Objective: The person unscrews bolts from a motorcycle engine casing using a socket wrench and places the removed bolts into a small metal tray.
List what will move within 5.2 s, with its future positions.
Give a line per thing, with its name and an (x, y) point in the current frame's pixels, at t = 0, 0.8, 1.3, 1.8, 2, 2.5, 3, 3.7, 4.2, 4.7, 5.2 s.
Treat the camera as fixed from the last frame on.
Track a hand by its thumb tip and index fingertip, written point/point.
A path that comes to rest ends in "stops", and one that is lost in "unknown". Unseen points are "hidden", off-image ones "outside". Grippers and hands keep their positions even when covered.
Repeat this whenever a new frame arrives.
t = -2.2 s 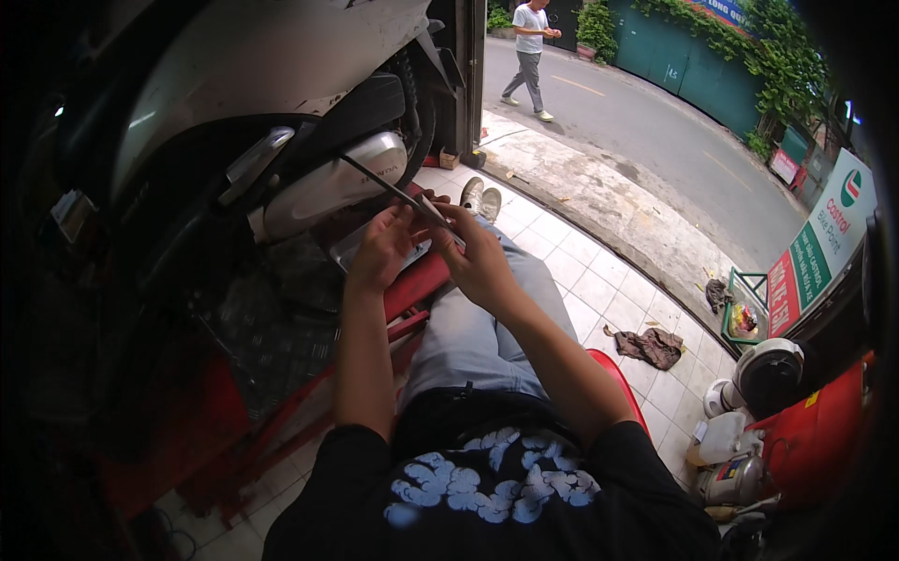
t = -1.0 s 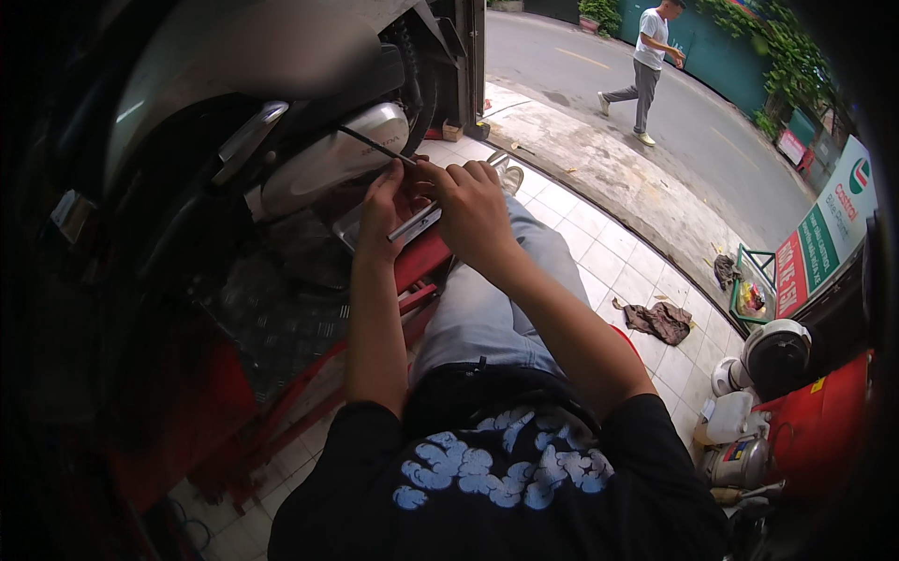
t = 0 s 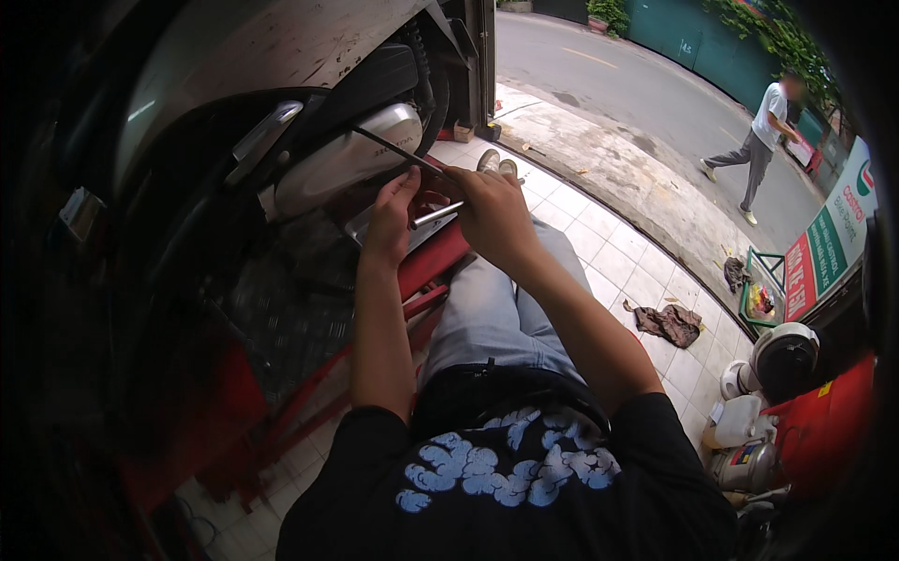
T-handle socket wrench: (426, 165) (491, 152) (494, 147) stops
left hand: (414, 167)/(437, 174) (436, 199)/(452, 204) (390, 278)/(386, 268) (394, 280)/(380, 264) (391, 280)/(374, 265) stops
right hand: (463, 197)/(448, 169) (519, 178)/(504, 156) (511, 165)/(499, 148) (515, 167)/(503, 148) (516, 165)/(503, 148) (515, 163)/(502, 146) (513, 166)/(502, 148) (512, 166)/(501, 150) (512, 166)/(501, 151) (509, 168)/(495, 153) (508, 167)/(497, 145)

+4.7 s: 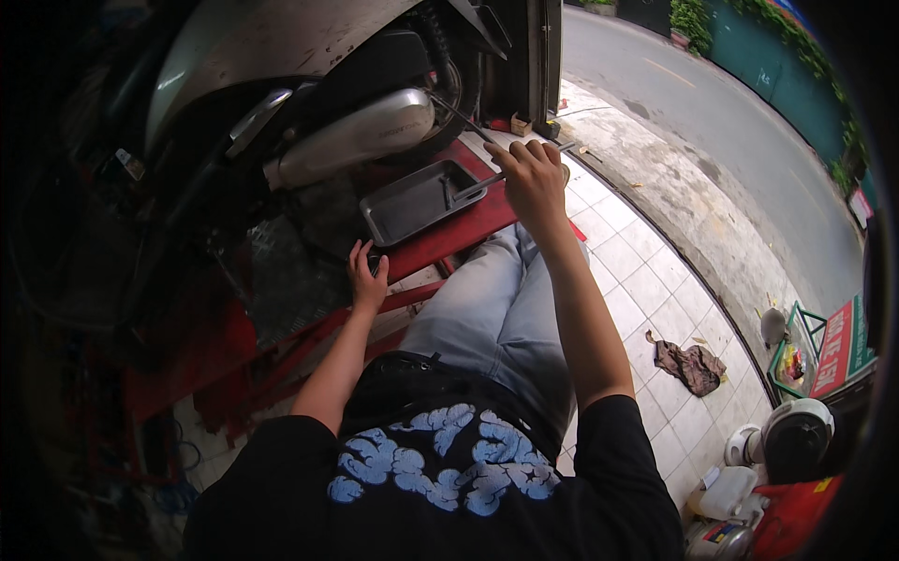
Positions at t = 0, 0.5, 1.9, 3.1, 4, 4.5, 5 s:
right hand: (505, 164)/(490, 146) (507, 163)/(494, 137) (500, 169)/(488, 142) (492, 176)/(483, 150) (510, 161)/(496, 137) (505, 146)/(492, 140) (493, 160)/(488, 143)

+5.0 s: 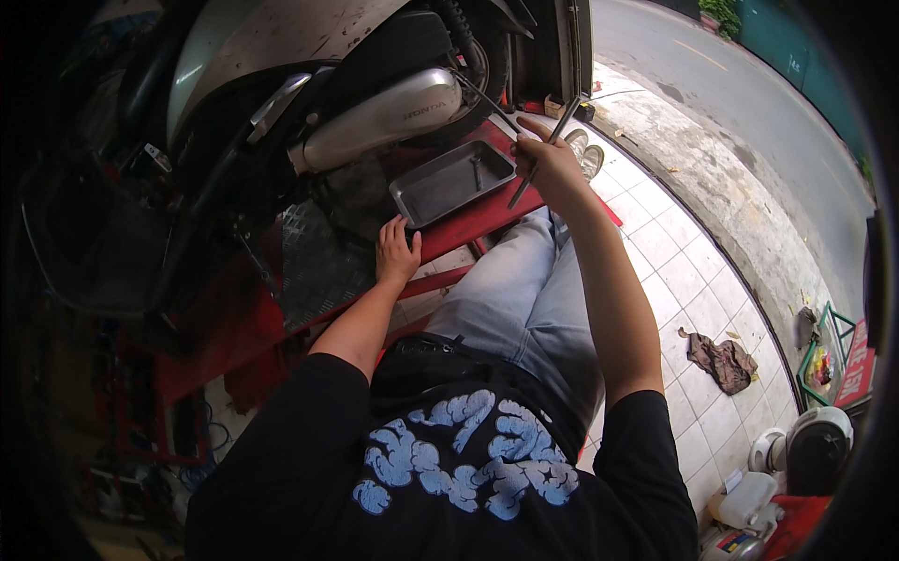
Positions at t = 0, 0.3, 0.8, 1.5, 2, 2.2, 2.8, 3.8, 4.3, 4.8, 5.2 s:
T-handle socket wrench: (513, 123) (518, 121) (517, 113) (512, 117) (512, 124) (510, 123) (507, 122) (522, 114) (505, 124) (501, 129) (492, 136)
right hand: (519, 137)/(514, 120) (533, 130)/(518, 115) (541, 112)/(523, 108) (527, 144)/(516, 111) (537, 157)/(515, 125) (536, 158)/(513, 124) (525, 152)/(508, 125) (534, 132)/(523, 120) (522, 155)/(507, 126) (517, 158)/(498, 132) (500, 166)/(489, 141)

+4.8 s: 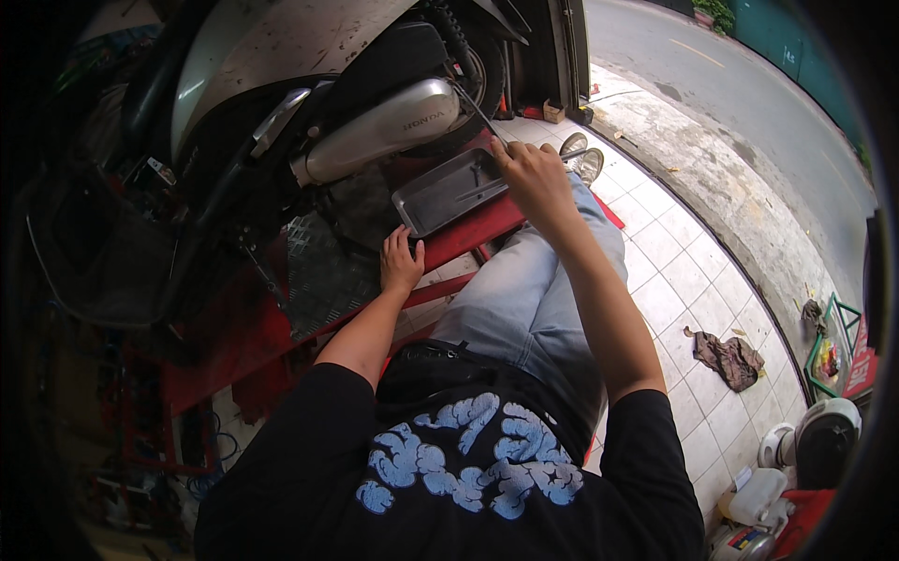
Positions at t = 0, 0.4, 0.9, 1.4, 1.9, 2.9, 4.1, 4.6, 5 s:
T-handle socket wrench: (499, 137) (490, 144) (486, 149) (482, 141) (490, 140) (497, 134) (499, 132) (504, 131) (512, 124)
right hand: (516, 165)/(496, 140) (500, 174)/(487, 150) (491, 181)/(480, 156) (495, 177)/(483, 143) (500, 173)/(493, 144) (510, 165)/(500, 140) (523, 166)/(500, 138) (526, 163)/(502, 137) (533, 151)/(518, 130)

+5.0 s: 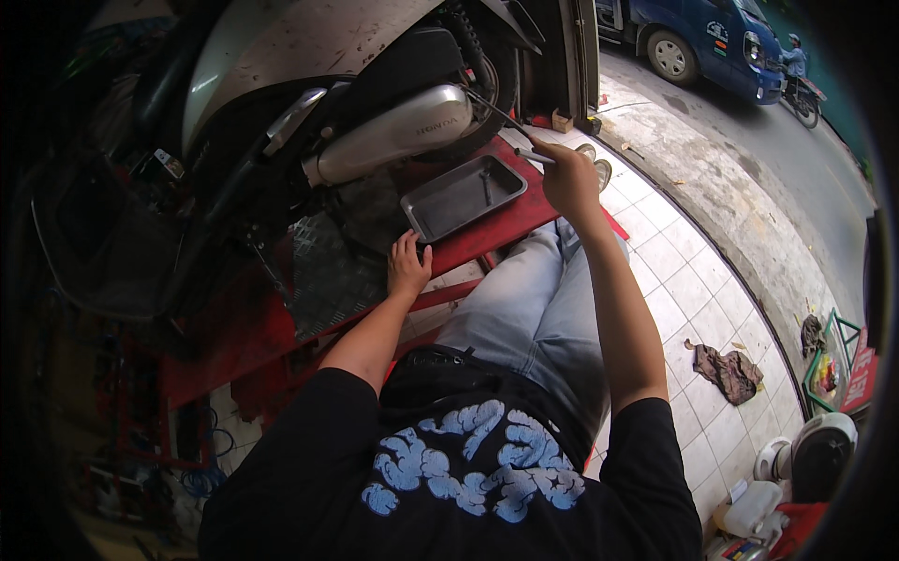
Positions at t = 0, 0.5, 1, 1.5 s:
left hand: (428, 247)/(417, 233) (427, 248)/(416, 234) (429, 246)/(419, 231) (515, 140)/(540, 155)

